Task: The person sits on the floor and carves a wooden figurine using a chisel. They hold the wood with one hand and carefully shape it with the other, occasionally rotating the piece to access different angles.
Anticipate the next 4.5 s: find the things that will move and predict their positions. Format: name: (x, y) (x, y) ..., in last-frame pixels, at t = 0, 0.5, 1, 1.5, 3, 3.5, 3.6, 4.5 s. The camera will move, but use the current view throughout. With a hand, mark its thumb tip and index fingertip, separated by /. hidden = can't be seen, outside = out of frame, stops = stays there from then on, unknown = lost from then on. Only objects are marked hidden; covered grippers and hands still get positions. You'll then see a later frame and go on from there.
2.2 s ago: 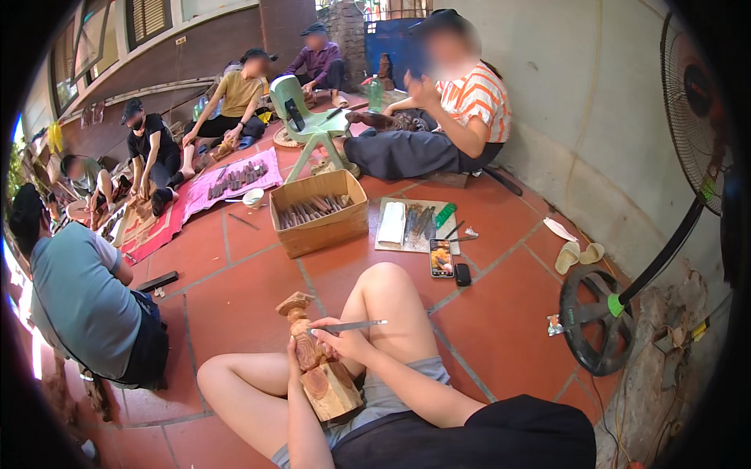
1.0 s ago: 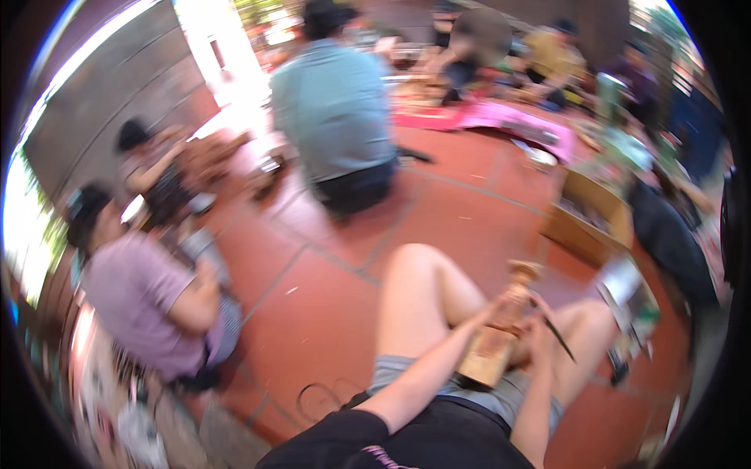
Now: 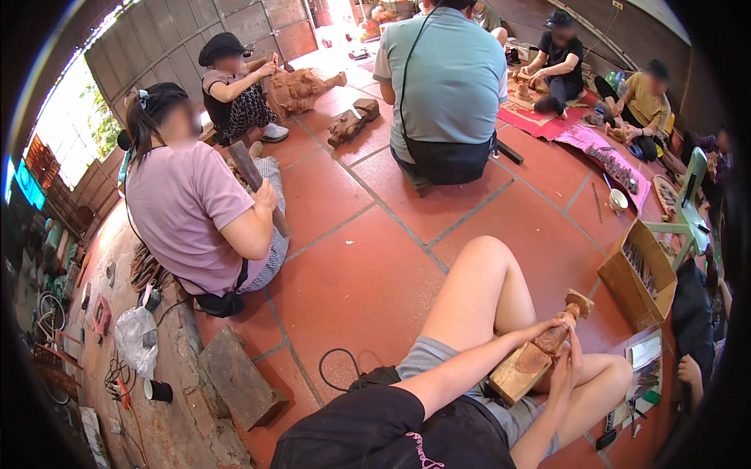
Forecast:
carved wooden figurine: (541, 347) (540, 346) (536, 350) (530, 344) (525, 342) (526, 343) (534, 347) (542, 346)
flat metal chisel: (571, 358) (564, 355) (554, 362) (538, 375) (520, 376) (548, 374) (557, 379) (561, 365)
left hand: (563, 317)/(569, 335) (564, 318)/(571, 330) (559, 321)/(565, 334) (549, 315)/(554, 326) (549, 311)/(551, 330) (540, 313)/(545, 328) (549, 327)/(554, 335) (565, 317)/(571, 329)
right hand: (567, 343)/(573, 331) (562, 346)/(573, 331) (556, 351)/(567, 336) (550, 357)/(561, 337) (531, 359)/(538, 349) (551, 361)/(557, 346) (562, 361)/(572, 348) (562, 353)/(570, 340)

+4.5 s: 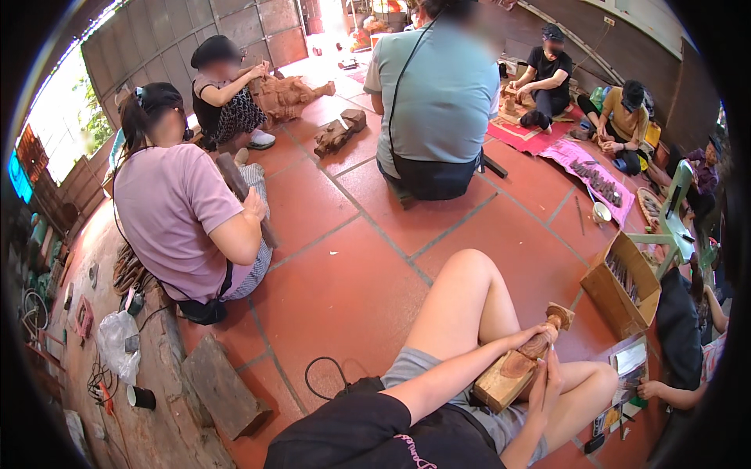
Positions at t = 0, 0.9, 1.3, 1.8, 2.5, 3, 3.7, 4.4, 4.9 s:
carved wooden figurine: (526, 355) (520, 355) (523, 356) (509, 351) (509, 349) (510, 350) (512, 351) (516, 356) (522, 360)
flat metal chisel: (544, 373) (518, 383) (533, 383) (523, 374) (524, 376) (526, 374) (528, 376) (547, 385) (571, 379)
left hand: (548, 326)/(554, 338) (547, 328)/(547, 346) (546, 330)/(549, 343) (531, 323)/(537, 339) (528, 322)/(530, 333) (529, 324)/(532, 332) (532, 323)/(533, 333) (537, 327)/(540, 340) (541, 337)/(544, 345)
right hand: (545, 361)/(553, 349) (513, 366)/(529, 350) (529, 364)/(534, 356) (522, 361)/(535, 350) (515, 365)/(528, 353) (521, 360)/(530, 352) (524, 361)/(530, 354) (544, 369)/(555, 354) (559, 360)/(566, 350)

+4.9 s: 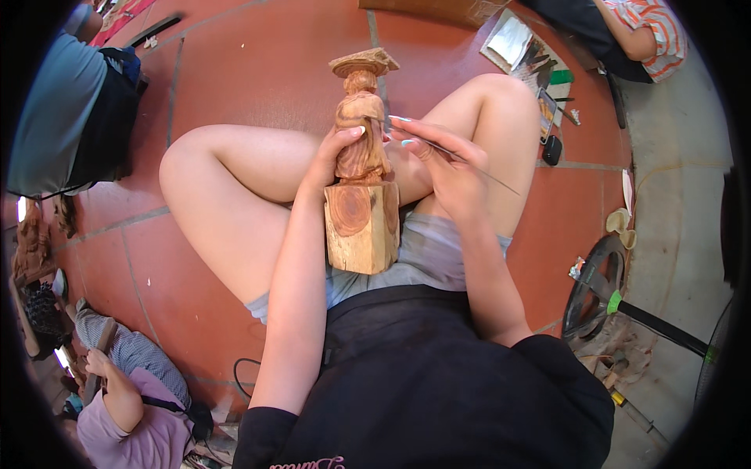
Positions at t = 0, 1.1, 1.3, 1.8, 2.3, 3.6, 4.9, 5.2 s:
flat metal chisel: (453, 156) (433, 185) (434, 211) (440, 212) (439, 205) (421, 203) (421, 172) (432, 202)
left hand: (353, 126)/(373, 122) (351, 117)/(377, 124) (351, 115)/(382, 123) (349, 115)/(383, 123) (345, 114)/(383, 123) (351, 111)/(383, 121) stops
right hand: (406, 146)/(402, 121) (401, 161)/(398, 144) (401, 182)/(399, 163) (405, 185)/(401, 167) (406, 182)/(402, 166) (388, 168)/(385, 150) (389, 141)/(384, 125) (396, 172)/(392, 154)

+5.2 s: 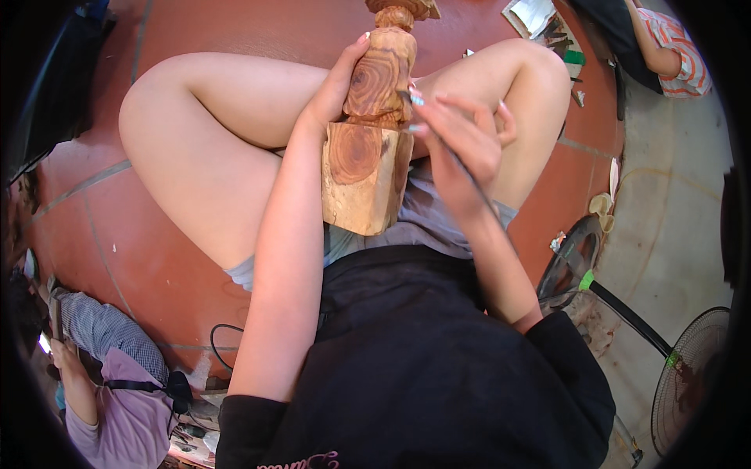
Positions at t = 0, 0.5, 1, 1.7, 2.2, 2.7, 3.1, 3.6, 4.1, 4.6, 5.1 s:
flat metal chisel: (460, 164) (465, 153) (469, 140) (457, 153) (443, 174) (439, 185) (438, 164) (426, 148) (425, 144) (441, 138) (452, 136)
right hand: (420, 122)/(421, 101) (428, 120)/(427, 98) (434, 119)/(432, 99) (423, 118)/(421, 98) (414, 131)/(413, 111) (411, 141)/(410, 119) (406, 116)/(406, 98) (400, 99)/(400, 77) (401, 93)/(400, 71) (405, 93)/(407, 73) (421, 94)/(419, 74)

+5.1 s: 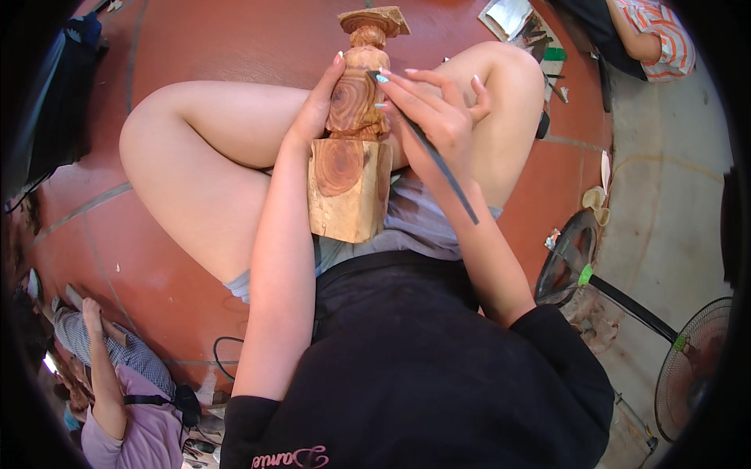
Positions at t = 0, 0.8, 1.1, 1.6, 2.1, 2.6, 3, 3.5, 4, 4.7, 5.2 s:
flat metal chisel: (426, 145) (432, 193) (466, 115) (428, 126) (425, 186) (412, 191) (401, 163) (400, 152) (402, 141) (386, 189) (387, 173)
left hand: (337, 53)/(374, 68) (344, 54)/(381, 73) (350, 55)/(374, 71) (348, 62)/(365, 73) (348, 60)/(366, 75) (344, 62)/(362, 77) (339, 63)/(359, 76) (344, 63)/(361, 75) (346, 60)/(362, 73) (351, 62)/(364, 75) (354, 62)/(365, 77)
right hand: (394, 109)/(390, 90) (392, 156)/(391, 134) (443, 112)/(418, 111) (386, 96)/(391, 77) (386, 140)/(382, 118) (384, 145)/(383, 130) (376, 123)/(376, 100) (376, 116)/(377, 94) (376, 112)/(374, 89) (371, 143)/(367, 116) (372, 135)/(367, 107)

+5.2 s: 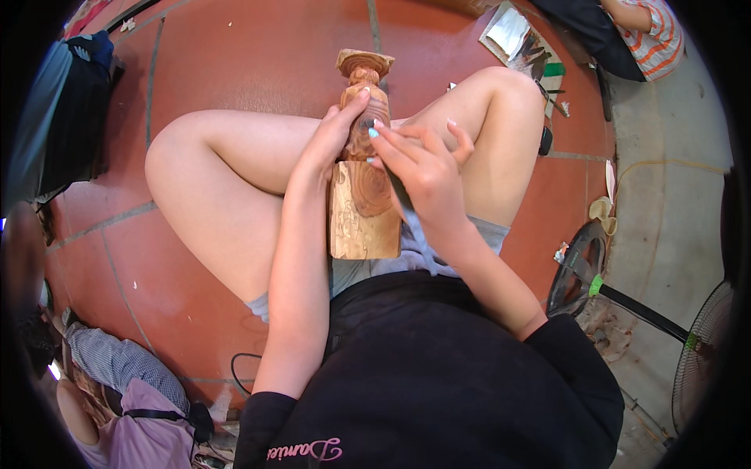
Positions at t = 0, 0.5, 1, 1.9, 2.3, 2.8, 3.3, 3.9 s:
carved wooden figurine: (365, 156) (364, 155) (363, 156) (364, 157) (353, 151) (341, 146) (351, 141) (347, 146)
flat metal chisel: (402, 197) (412, 185) (481, 148) (423, 189) (448, 129) (450, 163) (434, 140) (414, 160)
left hand: (367, 92)/(377, 106) (365, 90)/(380, 106) (376, 101)/(376, 106) (385, 147)/(380, 106) (369, 118)/(364, 103) (328, 88)/(360, 96) (355, 97)/(365, 103) (338, 93)/(361, 102)
right hand: (387, 162)/(382, 136) (394, 155)/(389, 133) (466, 135)/(433, 127) (399, 157)/(399, 137) (421, 116)/(420, 96) (419, 138)/(425, 114) (402, 121)/(404, 101) (380, 144)/(380, 123)

